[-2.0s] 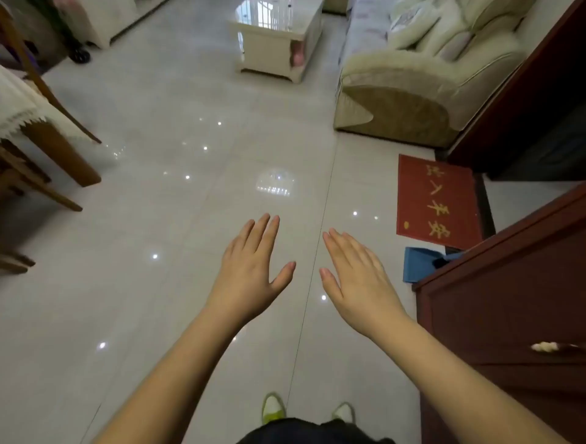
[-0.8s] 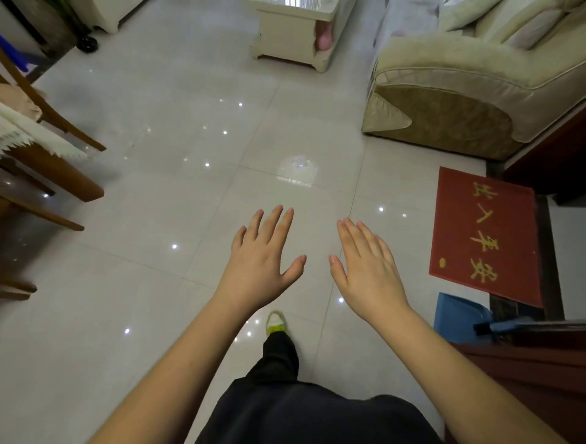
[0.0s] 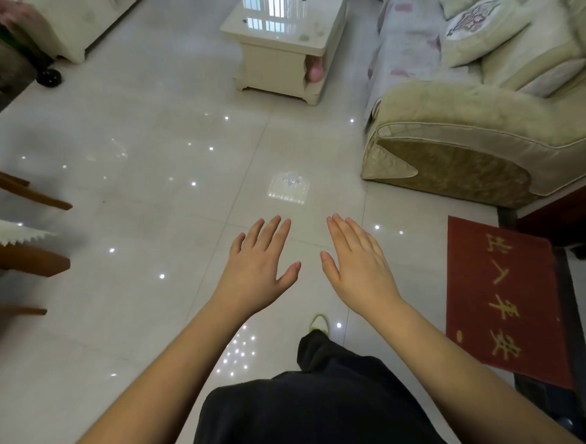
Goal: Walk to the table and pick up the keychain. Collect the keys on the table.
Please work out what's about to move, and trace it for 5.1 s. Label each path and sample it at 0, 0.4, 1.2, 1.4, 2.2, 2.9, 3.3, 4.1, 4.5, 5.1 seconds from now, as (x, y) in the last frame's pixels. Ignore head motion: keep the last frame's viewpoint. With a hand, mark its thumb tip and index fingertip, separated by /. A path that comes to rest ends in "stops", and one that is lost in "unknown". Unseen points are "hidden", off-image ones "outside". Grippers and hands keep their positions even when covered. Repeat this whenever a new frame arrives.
metal keychain: hidden (245, 20) (245, 20) (245, 20) (245, 20) (245, 20) (245, 20) (244, 19) (244, 10) outside
left hand: (297, 261)/(284, 219) (301, 146)/(289, 120) (292, 11)/outside outside outside outside outside outside outside outside
right hand: (324, 251)/(332, 217) (325, 143)/(330, 120) (309, 17)/(317, 3) outside outside outside outside (245, 18)/(248, 19) (243, 12)/(245, 11) outside

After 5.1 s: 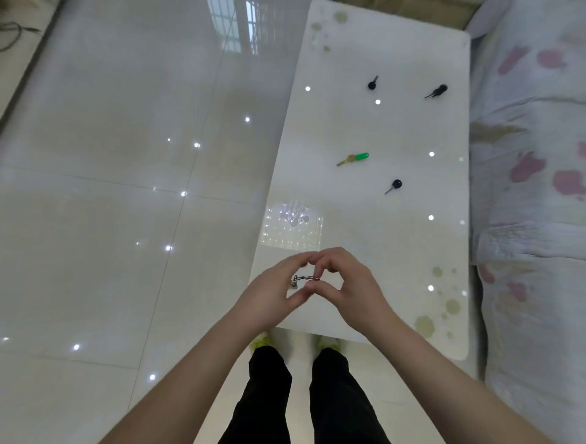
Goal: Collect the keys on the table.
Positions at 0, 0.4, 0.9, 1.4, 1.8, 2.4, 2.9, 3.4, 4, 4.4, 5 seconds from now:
left hand: (314, 284)/(321, 255) (303, 281)/(328, 271) (344, 269)/(319, 289) (313, 227)/(336, 230) (166, 168)/(185, 155) (156, 90)/(175, 77) (251, 0)/outside outside outside outside (395, 67)/(390, 72)
right hand: (306, 283)/(316, 279) (329, 286)/(330, 280) (429, 297)/(412, 301) (397, 243)/(384, 238) (264, 184)/(281, 173) (257, 132)/(284, 120) (321, 75)/(348, 67) (312, 33)/(340, 32) (328, 63)/(350, 75) (368, 77)/(387, 88) (361, 135)/(372, 146)

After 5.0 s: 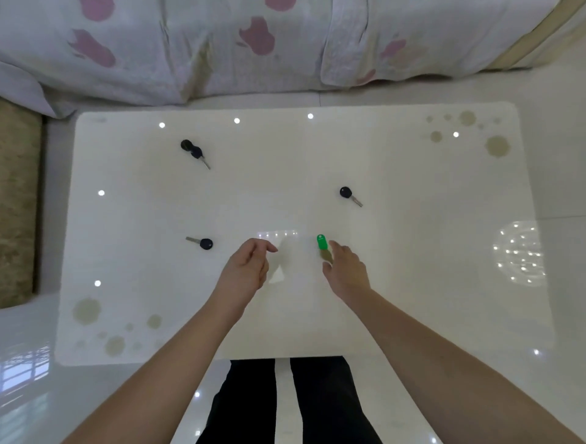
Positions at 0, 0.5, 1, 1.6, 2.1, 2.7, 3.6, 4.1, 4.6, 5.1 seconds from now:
brass key with green tag: (324, 248) (322, 249) (340, 224) hidden hidden (258, 247) (237, 286) (229, 280) (221, 227) (231, 204)
single black-headed key: (349, 195) (349, 195) (349, 195) (347, 191) (341, 200) (264, 226) (242, 242) (228, 253) (232, 225) (236, 199)
single black-headed key: (202, 243) (202, 243) (202, 243) (202, 243) (202, 243) (202, 243) (190, 248) (164, 213) hidden hidden
left hand: (261, 245)/(276, 254) (264, 247)/(271, 252) (276, 227)/(280, 231) (268, 221)/(274, 225) (250, 230)/(255, 231) (225, 251)/(228, 254) (193, 253)/(190, 252) (176, 202)/(185, 211) (175, 177)/(183, 169) (194, 150)/(194, 145)
right hand: (327, 261)/(333, 240) (320, 253)/(328, 253) (337, 208)/(333, 216) (345, 192)/(347, 184) (337, 200)/(345, 200) (253, 217)/(250, 232) (218, 236)/(223, 260) (215, 240)/(213, 254) (205, 192)/(213, 198) (209, 167)/(222, 177)

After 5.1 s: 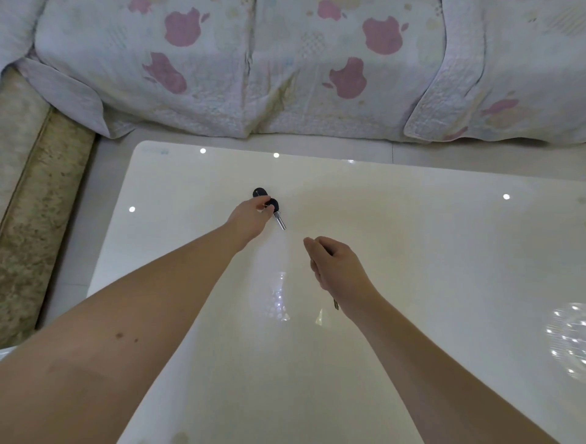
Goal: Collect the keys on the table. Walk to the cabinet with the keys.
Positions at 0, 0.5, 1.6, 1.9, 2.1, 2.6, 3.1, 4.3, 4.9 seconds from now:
brass key with green tag: (336, 304) (359, 319) hidden hidden hidden hidden hidden hidden hidden
single black-headed key: (345, 299) (351, 259) hidden hidden hidden hidden hidden hidden hidden
pair of black-headed keys: (269, 203) (302, 201) hidden hidden hidden hidden hidden hidden hidden
left hand: (272, 203)/(270, 196) (297, 218)/(298, 216) unknown
right hand: (307, 242)/(328, 261) (331, 247)/(322, 249) unknown

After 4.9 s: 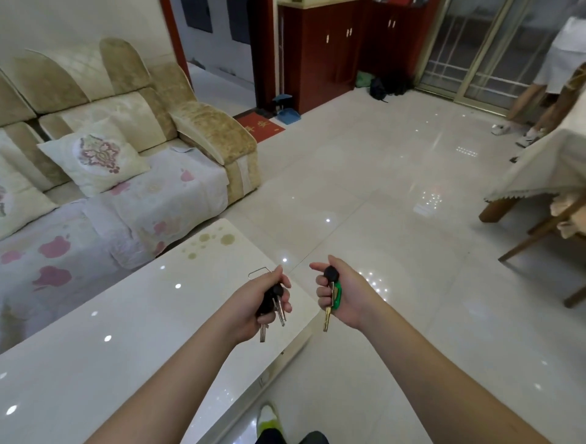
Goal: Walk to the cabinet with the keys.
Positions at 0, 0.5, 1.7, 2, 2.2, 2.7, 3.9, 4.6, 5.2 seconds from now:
metal keychain: (259, 272) (299, 217) (389, 128) (377, 111) (377, 100) (378, 80) (357, 37) (355, 21) (336, 8)
brass key with green tag: (333, 304) (352, 273) (413, 155) (399, 129) (396, 119) (398, 93) (370, 51) (365, 32) (346, 17)
single black-headed key: (331, 277) (355, 248) (413, 141) (400, 117) (396, 108) (398, 85) (370, 45) (364, 26) (346, 12)
single black-headed key: (264, 313) (293, 249) (378, 146) (365, 124) (362, 117) (370, 90) (352, 46) (352, 30) (334, 16)
pair of black-headed keys: (277, 296) (304, 236) (383, 138) (371, 118) (368, 112) (376, 86) (356, 42) (353, 25) (336, 13)
left hand: (283, 269)/(288, 289) (301, 208)/(310, 237) (386, 125)/(390, 136) (376, 108)/(378, 116) (369, 101)/(373, 108) (377, 77)/(379, 84) (356, 36)/(359, 40) (353, 20)/(357, 24) (335, 7)/(338, 11)
right hand: (325, 258)/(309, 269) (354, 233)/(340, 239) (411, 132)/(403, 137) (399, 110)/(391, 114) (395, 101)/(388, 105) (396, 80)/(391, 83) (368, 41)/(365, 44) (363, 23)/(360, 25) (344, 9)/(342, 10)

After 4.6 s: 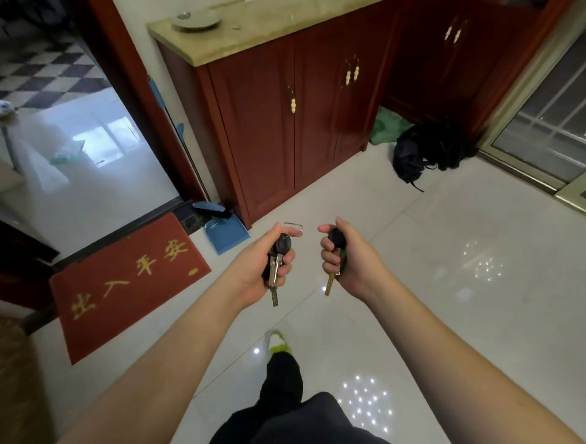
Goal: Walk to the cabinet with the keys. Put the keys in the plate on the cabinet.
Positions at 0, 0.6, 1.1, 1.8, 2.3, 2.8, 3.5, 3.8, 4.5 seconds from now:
metal keychain: (293, 226) (258, 98) (265, 53) outside (196, 3) hidden hidden hidden hidden
brass key with green tag: (334, 274) (298, 129) (292, 75) (237, 18) (229, 17) hidden hidden hidden hidden
single black-headed key: (338, 241) (298, 108) (290, 58) outside (210, 8) (208, 21) (208, 29) (201, 27) hidden
single black-headed key: (270, 280) (246, 134) (260, 81) (211, 27) hidden hidden hidden hidden hidden
pair of black-headed keys: (280, 250) (256, 117) (266, 68) (212, 12) (198, 16) (201, 25) (201, 32) (193, 32) (190, 25)
left hand: (282, 225)/(302, 236) (254, 97)/(268, 107) (260, 52)/(272, 63) (204, 0)/(218, 3) (191, 2)/(198, 13) (195, 9)/(200, 21) (204, 14)/(197, 24) (194, 15)/(189, 23) (185, 9)/(182, 19)
right hand: (334, 222)/(320, 233) (295, 94)/(284, 101) (289, 42)/(277, 54) outside (207, 0)/(200, 1) (204, 13)/(201, 11) (208, 23)/(204, 22) (202, 26)/(198, 23) (186, 15)/(190, 19)

